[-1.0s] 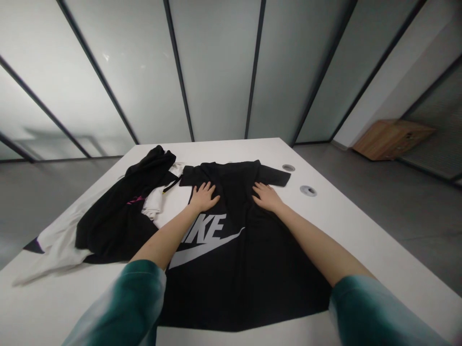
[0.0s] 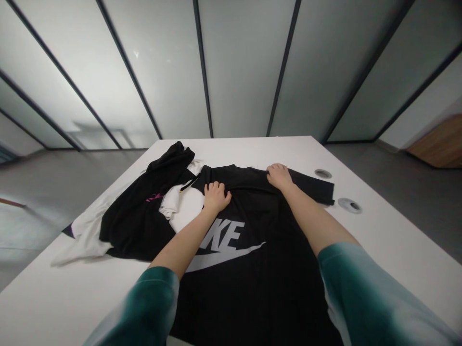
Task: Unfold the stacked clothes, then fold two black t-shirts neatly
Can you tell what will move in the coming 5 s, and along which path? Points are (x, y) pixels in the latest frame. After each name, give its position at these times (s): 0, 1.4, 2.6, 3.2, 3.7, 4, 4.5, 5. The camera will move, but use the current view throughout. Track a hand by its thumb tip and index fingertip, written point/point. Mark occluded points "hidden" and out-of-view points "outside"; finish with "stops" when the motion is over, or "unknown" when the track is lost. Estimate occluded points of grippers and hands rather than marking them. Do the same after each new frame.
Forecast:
black Nike t-shirt: (245, 238) (259, 235) (257, 216) (258, 224) (259, 223) (260, 226) stops
left hand: (229, 192)/(225, 191) (233, 187)/(225, 178) (230, 203)/(219, 188) (236, 201)/(224, 187) (238, 199)/(229, 187) stops
right hand: (269, 175)/(267, 172) (278, 202)/(287, 192) (274, 203)/(283, 192) (275, 206)/(282, 195) (311, 184)/(313, 183) (319, 178)/(325, 180) (309, 174)/(314, 174) (291, 165)/(288, 163)

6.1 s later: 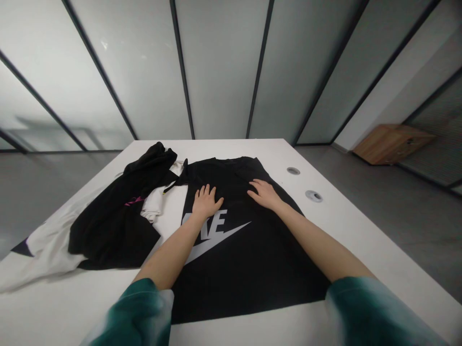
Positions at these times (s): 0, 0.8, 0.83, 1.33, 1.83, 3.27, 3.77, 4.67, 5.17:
left hand: (222, 198)/(214, 187) (203, 186)/(201, 184) (199, 185)/(198, 183) (181, 177)/(182, 179) (203, 180)/(203, 176) unknown
right hand: (248, 191)/(248, 183) (249, 201)/(248, 194) stops

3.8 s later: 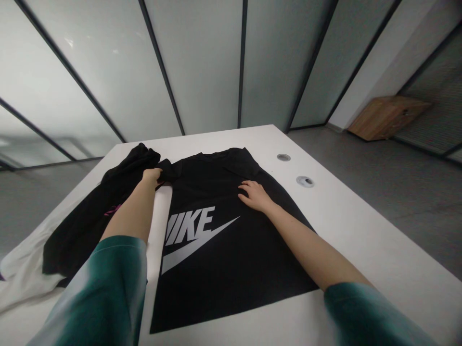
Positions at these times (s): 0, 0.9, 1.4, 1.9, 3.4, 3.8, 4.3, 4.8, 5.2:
black Nike t-shirt: (229, 218) (230, 218) (230, 218) (230, 218) hidden (230, 217) (230, 213) (229, 205) (229, 205)
left hand: (165, 168)/(161, 167) (197, 182)/(201, 178) (204, 172)/(205, 167) (206, 172)/(197, 165) unknown

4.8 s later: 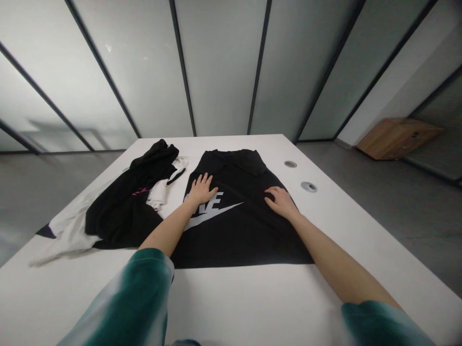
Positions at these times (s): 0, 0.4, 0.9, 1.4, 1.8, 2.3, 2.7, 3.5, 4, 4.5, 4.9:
black Nike t-shirt: (237, 201) (237, 201) (237, 200) (236, 199) (236, 200) (237, 201) (236, 201) (237, 200) (236, 200) (236, 197) (234, 188)
left hand: (216, 188)/(211, 177) (209, 185)/(205, 177) (209, 185)/(209, 178) (206, 174)/(207, 172) (208, 174)/(207, 174) (212, 171)/(211, 171) (216, 173)/(213, 166) (216, 189)/(208, 178) (212, 202)/(204, 189) (211, 198)/(204, 186) (212, 191)/(207, 183)

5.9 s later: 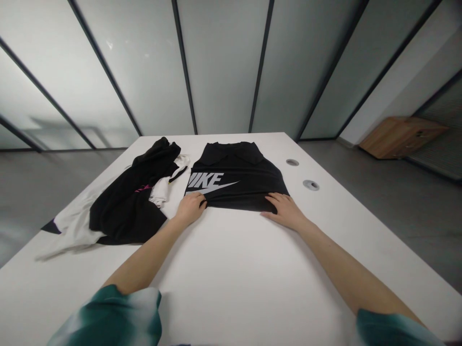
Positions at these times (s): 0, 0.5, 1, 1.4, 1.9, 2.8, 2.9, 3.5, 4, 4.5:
black Nike t-shirt: (235, 177) (235, 177) (237, 176) (243, 194) (237, 190) (235, 191) (235, 193) (236, 193) (242, 191) (238, 193)
left hand: (205, 202)/(206, 202) (206, 206)/(202, 196) (195, 200)/(199, 198) (194, 177)/(193, 174) (202, 188)/(203, 178) (192, 167)/(192, 167) (192, 170)/(190, 168) (216, 194)/(213, 184) (223, 183)/(215, 177) (216, 186)/(207, 184)
right hand: (262, 212)/(263, 198) (284, 204)/(274, 195) (292, 203)/(282, 197) (298, 183)/(295, 180) (272, 189)/(268, 182) (277, 163)/(274, 160) (274, 164)/(274, 159) (239, 216)/(236, 203) (264, 185)/(267, 180) (268, 185)/(272, 185)

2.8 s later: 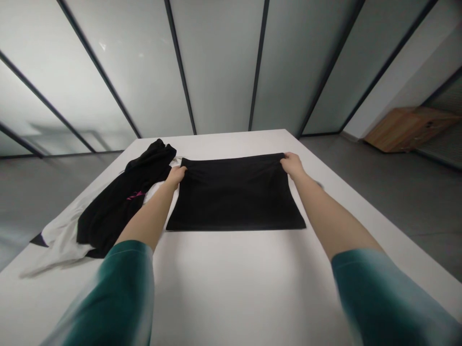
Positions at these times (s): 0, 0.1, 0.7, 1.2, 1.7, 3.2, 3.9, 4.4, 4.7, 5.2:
black Nike t-shirt: (235, 194) (235, 196) (236, 197) (242, 194) (237, 197) (237, 197) (236, 141) (236, 180) (236, 180) (239, 200)
left hand: (188, 170)/(189, 170) (189, 174)/(186, 171) (214, 198)/(211, 187) (221, 187)/(212, 180) (213, 190)/(205, 187) (207, 172)/(206, 168) (190, 130)/(190, 125) (214, 193)/(212, 184) (217, 200)/(220, 196) (222, 203)/(221, 198)
right hand: (279, 163)/(275, 159) (275, 165)/(275, 159) (239, 222)/(236, 207) (265, 187)/(269, 181) (269, 187)/(273, 187) (277, 181)/(273, 176) (291, 138)/(288, 132) (270, 188)/(267, 182) (261, 195)/(260, 188) (255, 201)/(254, 200)

